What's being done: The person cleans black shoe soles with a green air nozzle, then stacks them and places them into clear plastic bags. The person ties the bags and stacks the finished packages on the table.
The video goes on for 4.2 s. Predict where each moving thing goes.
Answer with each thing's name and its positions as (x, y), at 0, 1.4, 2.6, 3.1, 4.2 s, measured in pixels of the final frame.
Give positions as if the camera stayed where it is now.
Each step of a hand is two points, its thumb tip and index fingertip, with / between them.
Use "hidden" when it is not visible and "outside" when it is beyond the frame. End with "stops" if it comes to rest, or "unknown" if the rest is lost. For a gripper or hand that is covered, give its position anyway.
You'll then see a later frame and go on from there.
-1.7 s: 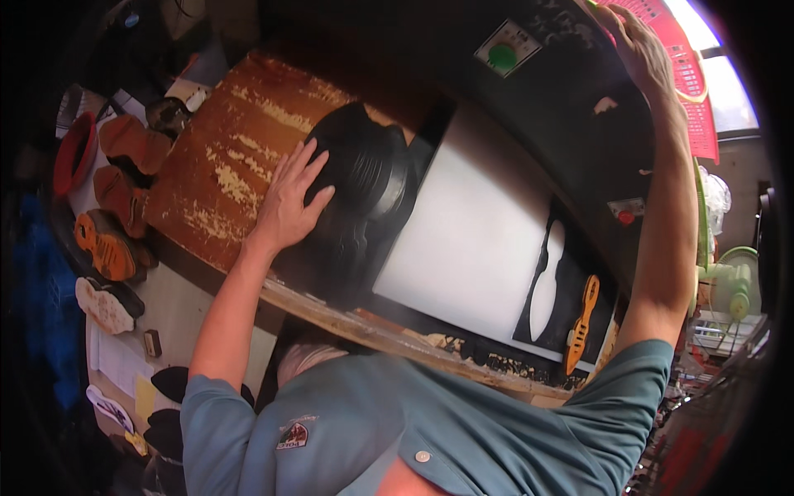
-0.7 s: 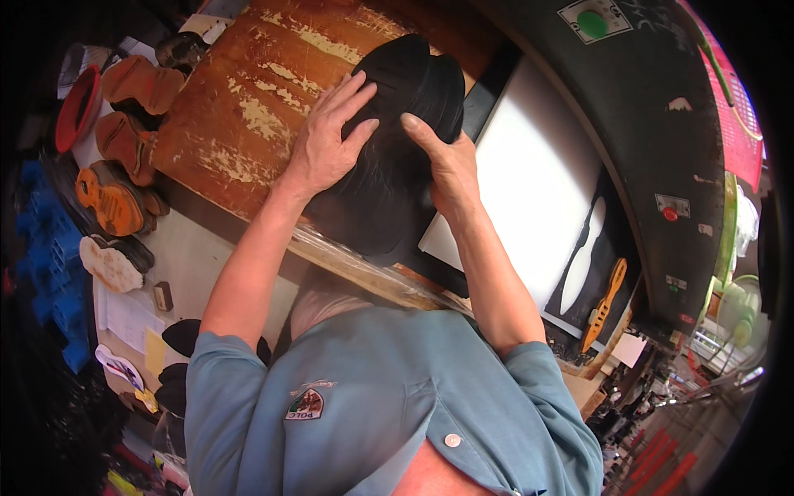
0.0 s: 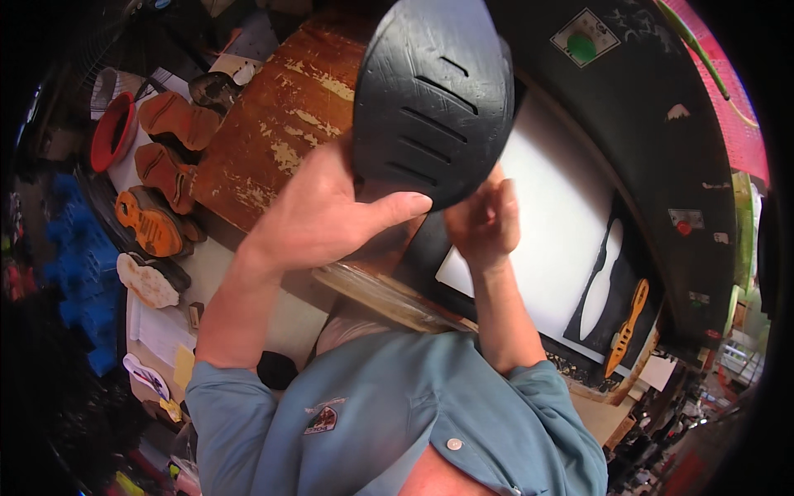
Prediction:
stack of black shoe soles: (428, 124) (411, 175) (439, 187) (454, 214) (475, 290)
left hand: (418, 210)/(422, 152) (419, 218)/(386, 154) (441, 251)/(415, 180) (460, 253)/(449, 196) (439, 294)/(447, 246)
right hand: (513, 188)/(463, 123) (472, 147)/(443, 124) (515, 159)/(499, 134) (491, 220)/(478, 180) (498, 279)/(450, 220)

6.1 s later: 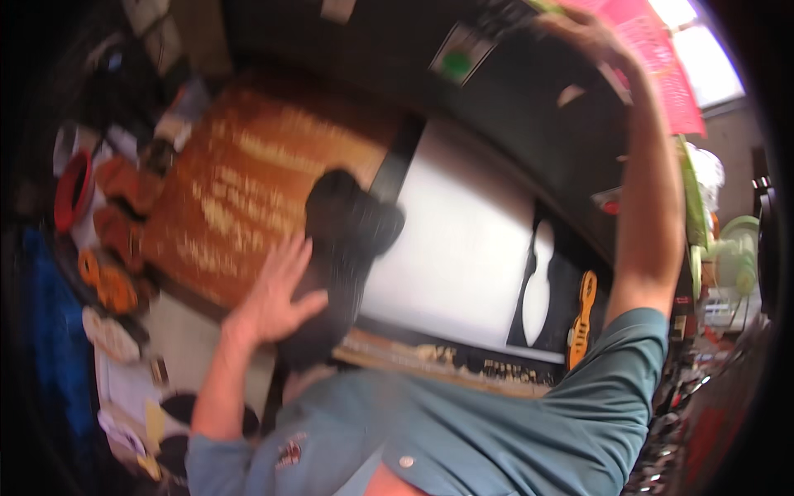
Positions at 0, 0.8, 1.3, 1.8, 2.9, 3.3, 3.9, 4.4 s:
stack of black shoe soles: (337, 260) (324, 266) (328, 263) (325, 256) (313, 259) (313, 259) (305, 248) (311, 246)
green air nozzle with hose: (548, 9) (482, 314) (499, 278) (459, 331) (457, 325) (504, 262) (414, 213) (416, 222)
left hand: (319, 301)/(306, 245) (294, 279)/(296, 240) (308, 285)/(302, 243) (300, 274)/(290, 233) (268, 260)/(266, 225) (271, 261)/(274, 227) stops
right hand: (539, 24)/(537, 5) (492, 296)/(481, 285) (506, 284)/(495, 271) (479, 325)/(465, 316) (477, 309)/(461, 305) (518, 269)/(505, 258) (430, 220)/(419, 213) (435, 228)/(421, 220)

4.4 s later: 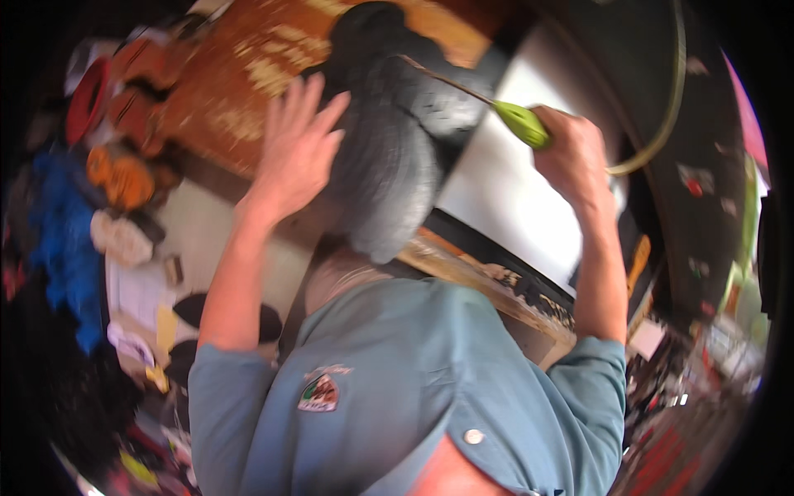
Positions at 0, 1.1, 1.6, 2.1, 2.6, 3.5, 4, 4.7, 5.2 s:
stack of black shoe soles: (387, 124) (381, 131) (382, 125) (374, 96) (391, 54) (393, 329) (313, 366) (217, 396) (207, 373)
left hand: (331, 135)/(340, 97) (319, 140)/(329, 98) (329, 136)/(326, 97) (345, 150)/(335, 115) (326, 169)/(302, 124) (402, 354)/(358, 316) (331, 385)/(314, 372) (218, 413)/(216, 394) (210, 387)/(202, 385)
right hand: (541, 136)/(526, 123) (682, 58)/(658, 29) (426, 223)/(419, 222) (350, 130)/(393, 102) (411, 141)/(431, 72) (428, 324)/(376, 311) (296, 346)/(265, 298) (215, 390)/(205, 366) (200, 369)/(189, 335)

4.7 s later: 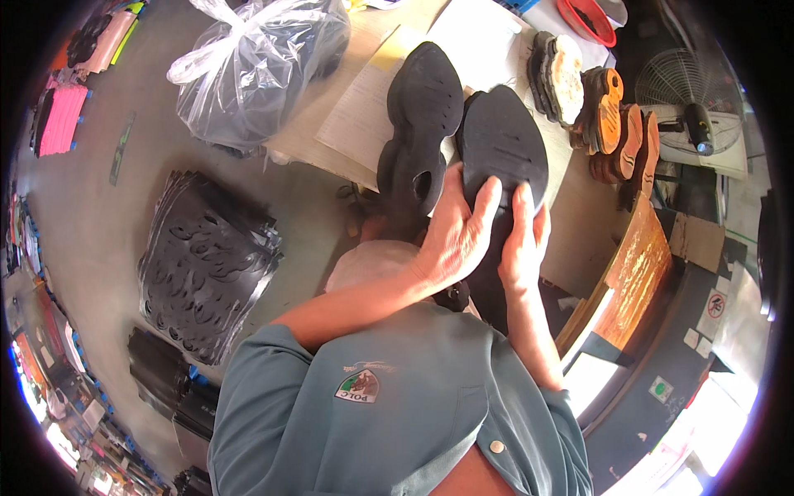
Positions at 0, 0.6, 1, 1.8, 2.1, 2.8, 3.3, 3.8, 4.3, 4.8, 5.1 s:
stack of black shoe soles: (499, 180) (439, 124) (429, 118) (432, 119) (432, 119) (432, 119) (432, 119) (432, 119) (432, 119) (432, 119) hidden
stack of black shoe soles: (466, 124) (466, 124) (466, 124) (465, 153) (460, 155) (461, 157) (514, 190) (553, 264) (589, 342) (572, 323) (575, 320)
left hand: (498, 183)/(475, 163) (428, 125)/(398, 96) (423, 140)/(392, 103) (469, 187)/(448, 169) (462, 182)/(446, 170) (466, 185)/(453, 170) (487, 221)/(476, 207) (569, 258)/(572, 246) (626, 339)/(616, 317) (594, 334)/(613, 318) (597, 330)/(616, 321)
right hand: (523, 192)/(520, 171) (463, 125)/(471, 112) (434, 145)/(442, 132) (472, 147)/(477, 158) (462, 150)/(487, 155) (468, 144)/(485, 142) (507, 199)/(538, 189) (570, 273)/(574, 258) (615, 355)/(610, 354) (591, 363)/(592, 364) (580, 339)/(597, 347)

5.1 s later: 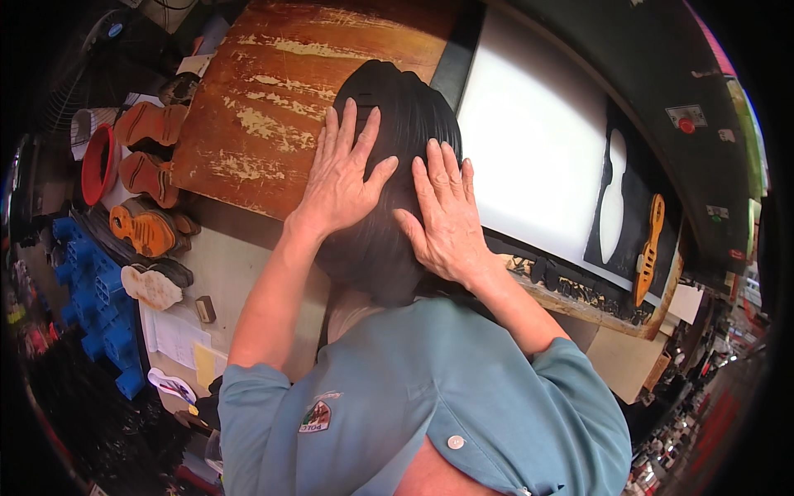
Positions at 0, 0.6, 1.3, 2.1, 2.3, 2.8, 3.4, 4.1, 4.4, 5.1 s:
stack of black shoe soles: (391, 180) (378, 164) (376, 154) (358, 154) (354, 156) (367, 127) (350, 119) (344, 136) (350, 141) (358, 146)
green air nozzle with hose: hidden hidden hidden hidden hidden hidden (465, 164) (507, 167) (515, 155) (499, 197)
left hand: (391, 163)/(372, 109) (380, 155)/(358, 97) (392, 163)/(395, 99) (392, 185)/(399, 127) (373, 185)/(380, 122) (316, 120)/(299, 80) (280, 108)/(279, 86) (294, 112)/(284, 82) (307, 119)/(289, 81) (320, 123)/(295, 79)
right hand: (402, 214)/(420, 159) (419, 172)/(436, 128) (453, 163)/(456, 136) (611, 63)/(631, 39) unknown

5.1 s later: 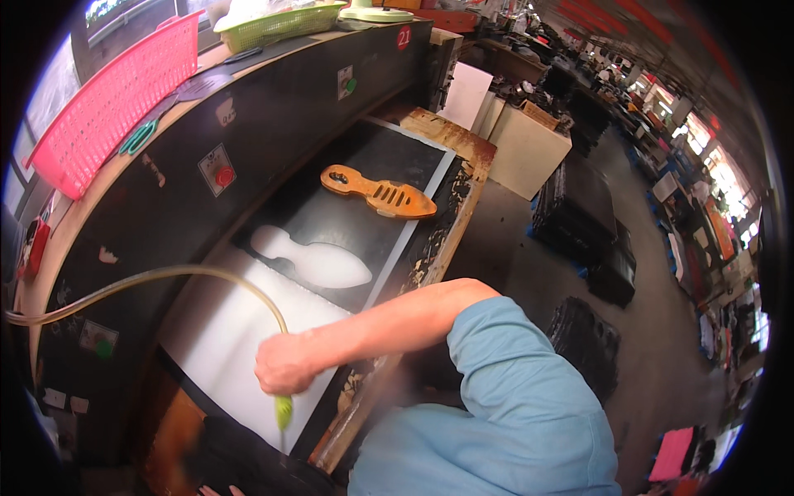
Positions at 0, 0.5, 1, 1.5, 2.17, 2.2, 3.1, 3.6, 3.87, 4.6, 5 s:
stack of black shoe soles: (254, 461) (258, 466) (256, 472) (258, 474) hidden hidden (253, 475) (252, 479) (251, 478) (257, 469) (254, 469)
green air nozzle with hose: (283, 409) (303, 368) (301, 398) (266, 403) (308, 373) (300, 371) (297, 392) (230, 443) (207, 423) (301, 383) (288, 372)
left hand: (233, 482)/(202, 484) (235, 479)/(206, 479) (230, 484)/(203, 485) (219, 494)/(195, 493) unknown
right hand: (287, 381)/(288, 374) (300, 341)/(303, 341) (295, 372)/(293, 373) (263, 379)/(267, 380) (308, 349)/(309, 350) (302, 349)/(302, 349) (301, 367)/(299, 368) (235, 423)/(236, 420) (215, 409)/(217, 405) (303, 362)/(301, 361) (296, 356)/(297, 353)

